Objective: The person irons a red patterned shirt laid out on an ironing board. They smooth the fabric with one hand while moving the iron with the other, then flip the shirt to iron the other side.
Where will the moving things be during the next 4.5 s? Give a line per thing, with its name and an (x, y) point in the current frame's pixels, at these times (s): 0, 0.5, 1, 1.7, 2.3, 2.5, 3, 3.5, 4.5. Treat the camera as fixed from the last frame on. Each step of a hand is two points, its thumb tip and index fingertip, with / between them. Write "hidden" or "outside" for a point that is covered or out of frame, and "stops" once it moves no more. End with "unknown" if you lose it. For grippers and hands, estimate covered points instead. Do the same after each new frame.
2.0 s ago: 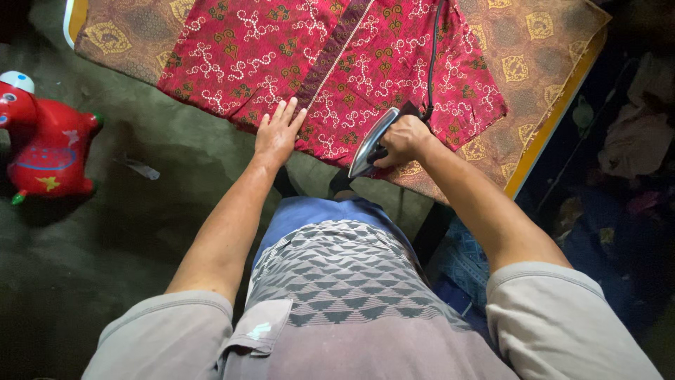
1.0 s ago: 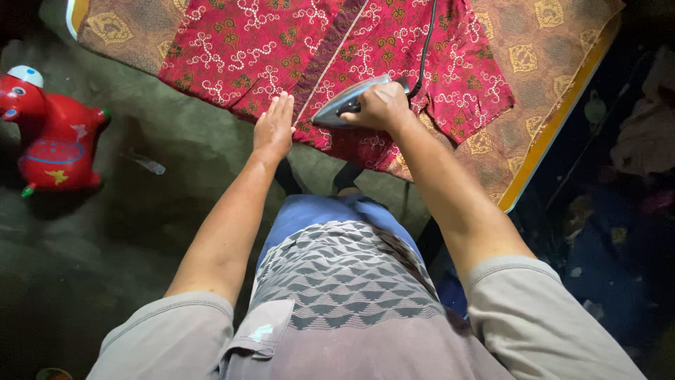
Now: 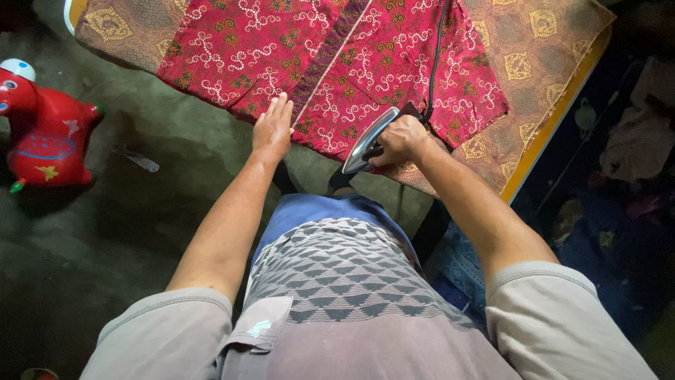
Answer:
silver and black clothes iron: (378, 140) (380, 142) (375, 91) (384, 57) (388, 52) (392, 44) (375, 21) (382, 10) (361, 87)
left hand: (292, 131)/(290, 103) (291, 131)/(290, 101) (293, 127)/(292, 100) (284, 123)/(288, 97) (324, 112)/(315, 64) (323, 121)/(316, 67) (322, 131)/(320, 69) unknown
right hand: (374, 165)/(389, 148) (380, 171)/(398, 151) (364, 110)/(390, 101) (378, 45)/(401, 55) (381, 41)/(402, 47) (387, 28)/(406, 43) (370, 10)/(387, 16) outside/(400, 12) (344, 89)/(365, 89)

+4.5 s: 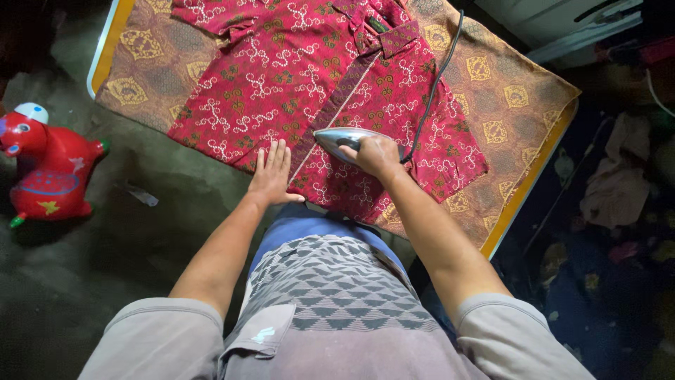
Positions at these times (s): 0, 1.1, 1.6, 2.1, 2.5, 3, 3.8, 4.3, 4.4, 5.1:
silver and black clothes iron: (356, 146) (346, 187) (347, 189) (348, 132) (350, 126) (367, 111) (400, 94) (403, 92) (401, 93) (411, 137)
left hand: (300, 200)/(286, 147) (270, 186)/(275, 153) (275, 181)/(273, 151) (279, 176)/(278, 158) (293, 171)/(282, 162) (298, 171)/(284, 171) (304, 172)/(287, 164) (330, 120)/(351, 99) (328, 129)/(350, 100) (324, 142)/(349, 102)
right hand: (341, 149)/(360, 146) (338, 212)/(349, 196) (341, 215)/(354, 199) (333, 139)/(354, 138) (339, 123)/(359, 121) (362, 99)/(381, 111) (405, 68)/(420, 90) (410, 73)/(421, 92) (409, 73)/(421, 91) (412, 136)/(429, 136)

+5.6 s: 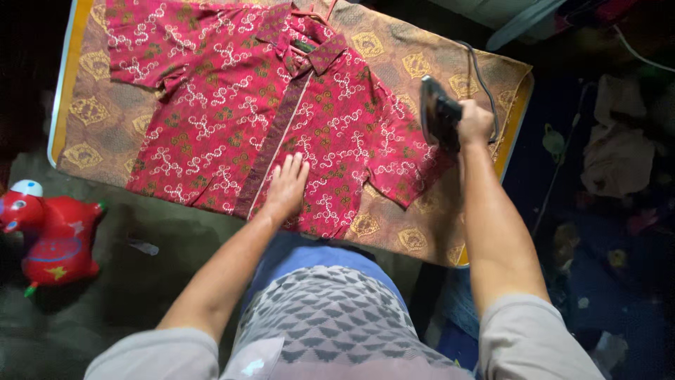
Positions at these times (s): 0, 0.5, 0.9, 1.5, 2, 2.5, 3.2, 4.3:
silver and black clothes iron: (441, 114) (461, 109) (462, 116) (462, 130) stops
red patterned shirt with hanger: (269, 123) (269, 123) (269, 123) (269, 123) (278, 122) (276, 135) (252, 170) (356, 138)
left hand: (298, 186)/(303, 162) (300, 199)/(305, 170) (307, 191)/(307, 165) (326, 99)/(320, 86) (314, 96)/(308, 79) (338, 73)/(324, 88) (311, 129)/(307, 139) (125, 71)/(128, 50)
right hand: (467, 99)/(457, 108) (494, 108)/(484, 112) (491, 119)/(483, 120) (384, 142)/(383, 140) (360, 72)/(372, 53) (348, 100)/(357, 94) (337, 231)/(338, 211) (391, 196)/(391, 191)

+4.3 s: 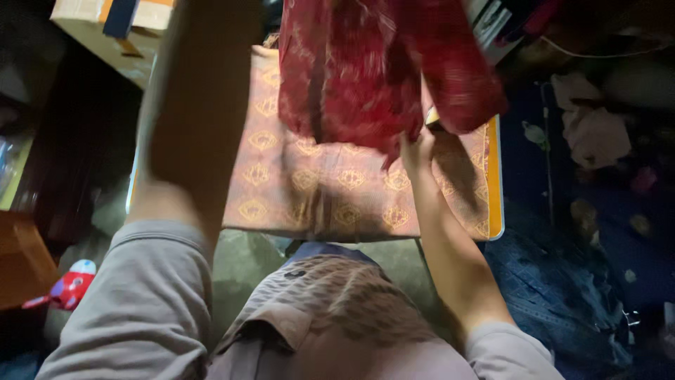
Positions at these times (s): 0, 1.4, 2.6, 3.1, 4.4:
silver and black clothes iron: (433, 116) (433, 116) (433, 116) (433, 116) (379, 113)
red patterned shirt with hanger: (364, 69) (290, 104) (301, 95) (307, 86) (272, 106)
left hand: outside (210, 155)/(203, 153) (394, 126)/(405, 121) (401, 120)/(405, 112) (325, 179)/(308, 155)
right hand: (404, 129)/(403, 128) (386, 173)/(388, 166) (398, 170)/(404, 170) (406, 175)/(410, 178) (387, 108)/(389, 100)

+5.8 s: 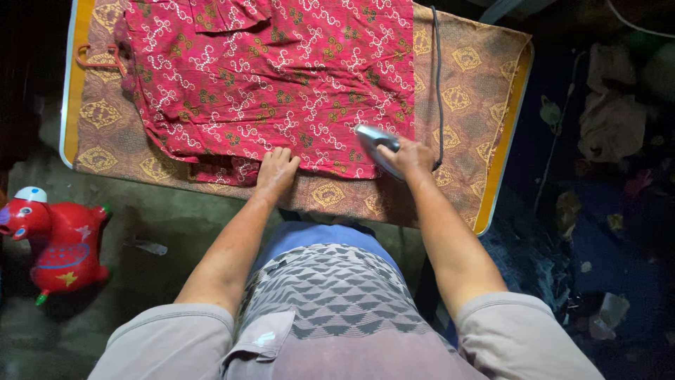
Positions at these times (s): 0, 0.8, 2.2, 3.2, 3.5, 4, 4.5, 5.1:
silver and black clothes iron: (386, 149) (408, 135) (380, 132) (353, 111) (334, 127) (370, 111) (407, 104) (393, 153)
left hand: (292, 167)/(295, 163) (290, 170)/(289, 162) (302, 182)/(289, 126) (306, 176)/(270, 123) stops
right hand: (377, 151)/(396, 146) (406, 124)/(424, 135) (378, 124)/(395, 127) (342, 102)/(362, 106) (325, 128)/(343, 118) (364, 106)/(384, 109) (406, 93)/(423, 104) (386, 160)/(403, 153)

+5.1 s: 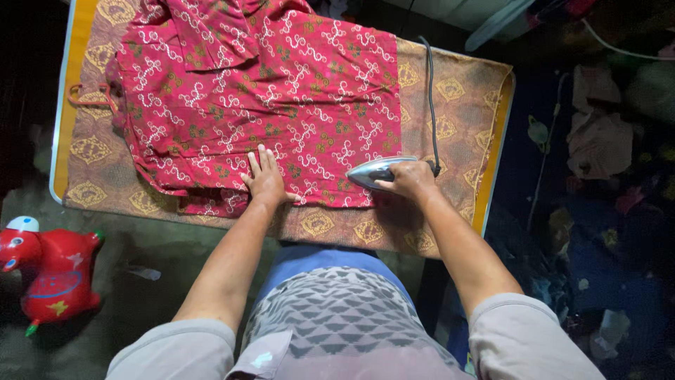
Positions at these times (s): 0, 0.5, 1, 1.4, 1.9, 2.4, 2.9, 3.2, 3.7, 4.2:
silver and black clothes iron: (384, 175) (381, 193) (346, 181) (313, 160) (317, 169) (318, 167) (319, 176) (305, 188) (325, 189) (296, 199)
left hand: (300, 200)/(266, 150) (297, 200)/(266, 150) (285, 208)/(266, 159) (259, 192)/(256, 170) (257, 177)/(251, 189) (257, 176)/(243, 168) (251, 186)/(241, 190) (250, 194)/(238, 195) (245, 200)/(238, 195) (248, 192)/(249, 168)
right hand: (377, 184)/(393, 175) (375, 205)/(390, 194) (338, 185)/(351, 173) (302, 163)/(321, 156) (309, 172)/(327, 162) (311, 173)/(328, 160) (311, 181)/(330, 171) (298, 198)/(315, 188) (315, 198)/(336, 191) (284, 208)/(303, 199)

